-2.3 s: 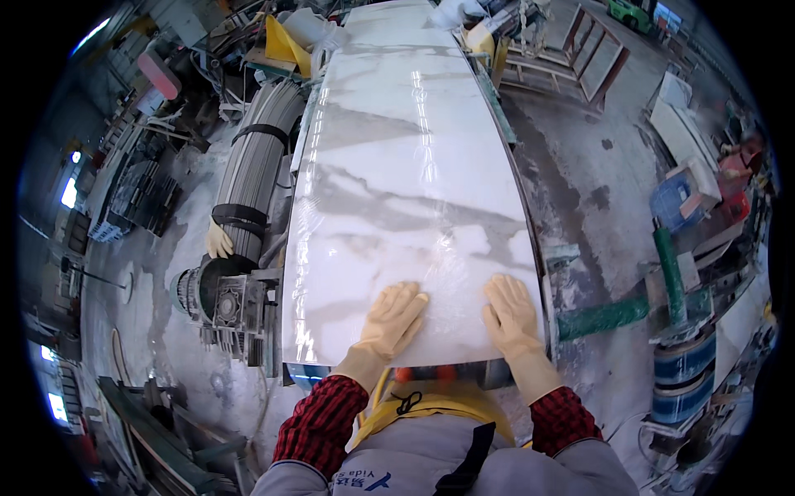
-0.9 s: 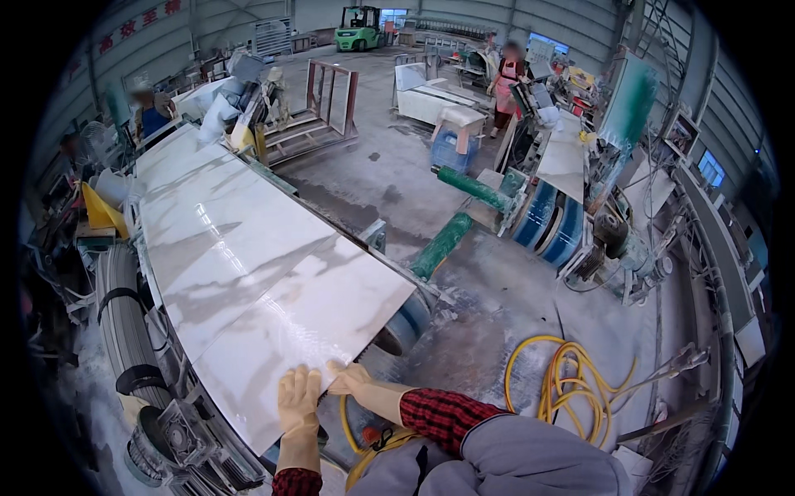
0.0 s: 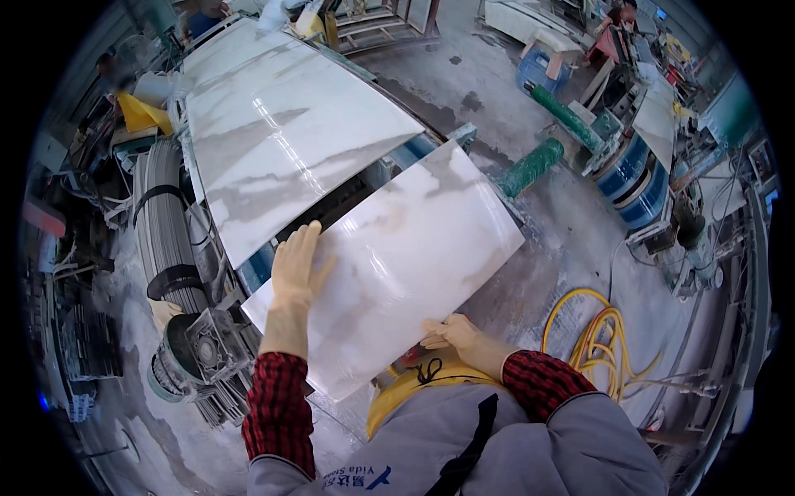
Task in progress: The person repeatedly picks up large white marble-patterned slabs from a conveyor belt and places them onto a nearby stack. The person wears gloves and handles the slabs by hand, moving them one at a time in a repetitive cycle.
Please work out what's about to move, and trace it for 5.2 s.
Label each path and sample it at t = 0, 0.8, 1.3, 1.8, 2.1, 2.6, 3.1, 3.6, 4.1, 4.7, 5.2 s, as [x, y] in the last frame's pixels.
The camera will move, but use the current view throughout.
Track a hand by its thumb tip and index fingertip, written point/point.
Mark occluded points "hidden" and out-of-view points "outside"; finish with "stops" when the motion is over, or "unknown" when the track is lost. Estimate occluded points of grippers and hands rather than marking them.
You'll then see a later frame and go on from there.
white marble slab with beige patches: [391, 267] [458, 229] [582, 167] [611, 212] [619, 202] [626, 191] [630, 186] [631, 185] [631, 182] [638, 173] [639, 169]
left hand: [332, 260]/[316, 225] [351, 267]/[325, 266] [536, 179]/[517, 173] [582, 193]/[565, 194] [598, 176]/[580, 180] [607, 168]/[593, 176] [605, 166]/[593, 172] [608, 162]/[596, 172] [609, 162]/[597, 167] [610, 154]/[604, 149] [628, 173]/[634, 163]
right hand: [420, 324]/[420, 328] [447, 316]/[437, 308] [624, 202]/[616, 197] [637, 229]/[631, 228] [634, 222]/[630, 225] [638, 220]/[634, 227] [644, 215]/[638, 221] [642, 214]/[637, 219] [645, 213]/[638, 221] [654, 215]/[653, 222] [635, 192]/[646, 181]

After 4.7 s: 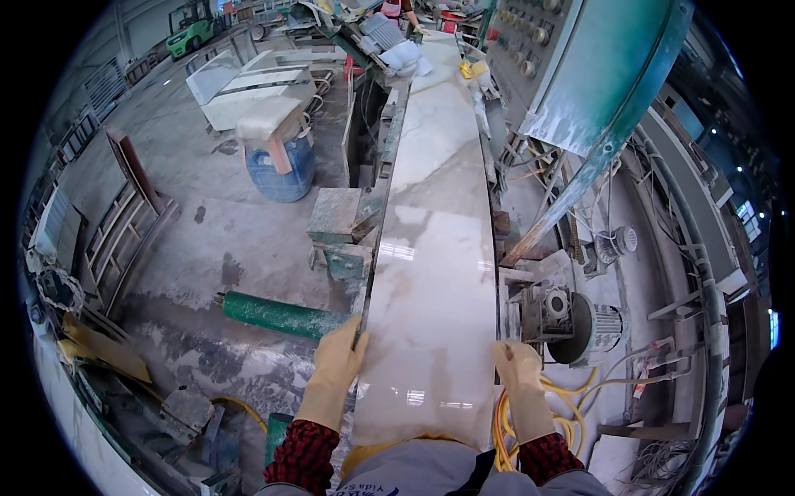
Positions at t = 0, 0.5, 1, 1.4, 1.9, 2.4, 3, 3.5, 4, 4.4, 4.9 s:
white marble slab with beige patches: [431, 320] [432, 306] [435, 297] [433, 294] [423, 305] [418, 293] [428, 295] [428, 308] [432, 320] [408, 294] [408, 294]
left hand: [369, 335]/[360, 320] [414, 337]/[417, 310] [419, 332]/[420, 306] [419, 326]/[421, 303] [383, 368]/[377, 351] [346, 489]/[329, 481] outside outside/[338, 491] outside outside outside
right hand: [492, 347]/[497, 346] [447, 329]/[457, 300] [450, 323]/[459, 295] [453, 312]/[460, 283] [449, 299]/[458, 273] [444, 284]/[451, 260] [345, 385]/[340, 379] [371, 389]/[362, 381] [439, 388]/[424, 379] [471, 345]/[462, 335] [390, 447]/[378, 439]

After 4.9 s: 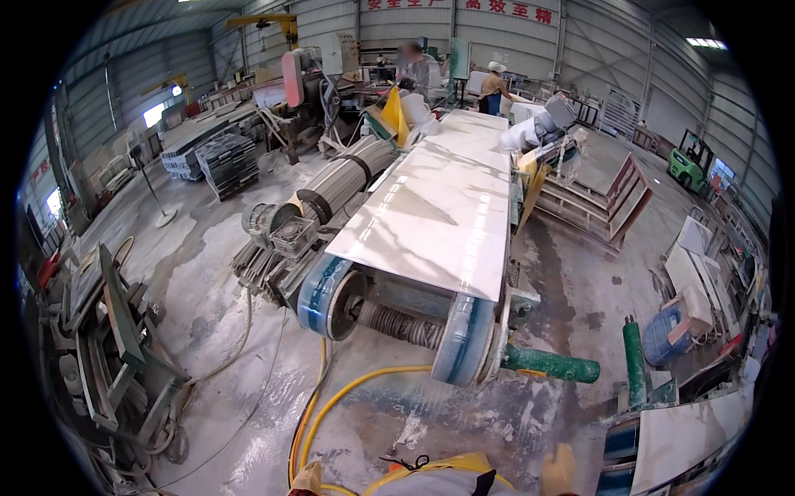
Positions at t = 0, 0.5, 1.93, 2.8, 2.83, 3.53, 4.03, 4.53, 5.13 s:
white marble slab with a long vein: [422, 246] [422, 246] [423, 271] [422, 273] stops
left hand: [317, 465]/[317, 461] [324, 434]/[325, 431] [365, 264]/[366, 251] [360, 261]/[364, 248] stops
right hand: [547, 455]/[554, 445] [472, 307]/[476, 296] [484, 310]/[495, 297] [485, 288]/[492, 277] stops

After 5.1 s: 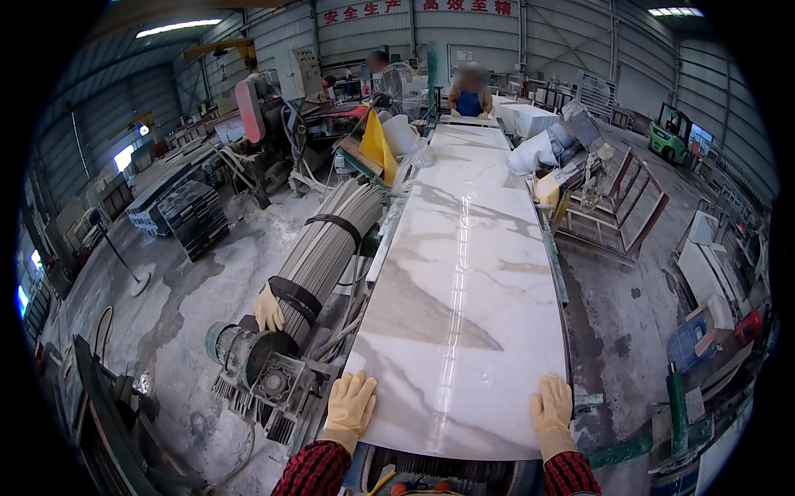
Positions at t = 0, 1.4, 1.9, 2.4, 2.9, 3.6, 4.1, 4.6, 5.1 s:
white marble slab with a long vein: [457, 398] [456, 404] [454, 406] [454, 408] [453, 411] [452, 413] stops
right hand: [535, 398]/[542, 383] [537, 403]/[543, 389] [538, 406]/[544, 392] [541, 407]/[545, 394] [542, 409]/[545, 397] [542, 411]/[545, 400] [542, 413]/[545, 402] stops

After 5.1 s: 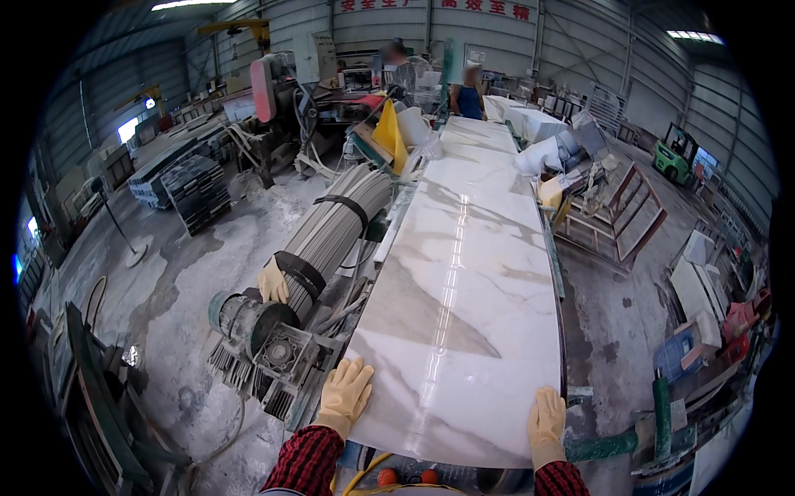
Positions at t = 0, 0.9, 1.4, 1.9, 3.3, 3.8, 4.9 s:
white marble slab with a long vein: [450, 402] [449, 405] [451, 409] [461, 418] [457, 437] [544, 452] outside
right hand: [537, 405]/[538, 396] [534, 424]/[538, 413] [522, 485]/[528, 472] [450, 469]/[435, 472] [437, 486]/[433, 475] outside/[507, 495] outside

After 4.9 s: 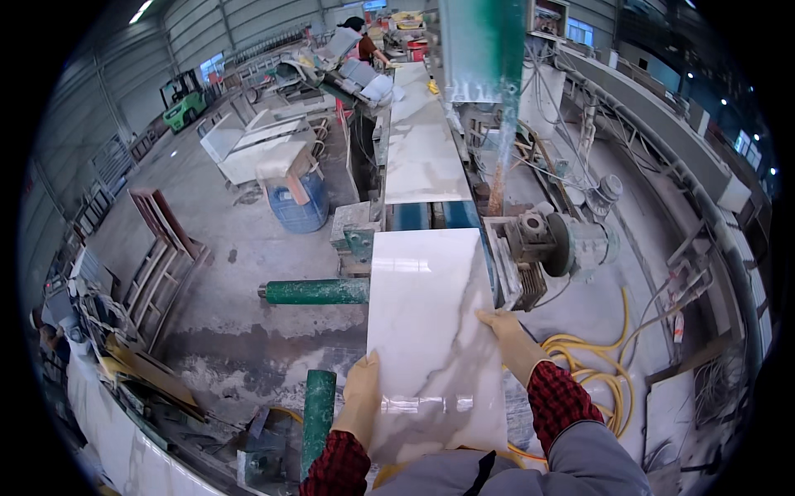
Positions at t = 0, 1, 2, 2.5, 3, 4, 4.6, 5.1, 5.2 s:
white marble slab with a long vein: [434, 341] [438, 297] [435, 285] [436, 280] [440, 269] [431, 256] [437, 272] stops
left hand: [374, 350]/[378, 358] [388, 306]/[389, 319] [387, 290]/[392, 307] [382, 291]/[377, 296] [411, 294]/[404, 270] [409, 281]/[405, 261] [369, 342]/[376, 347] [373, 338]/[382, 339] [372, 343]/[380, 346]
right hand: [475, 310]/[478, 315] [485, 312]/[482, 319] [485, 301]/[482, 312] [488, 305]/[493, 320] [495, 301]/[501, 303] [440, 274]/[445, 250] [382, 352]/[374, 338] [474, 332]/[469, 323] [499, 330]/[496, 322]

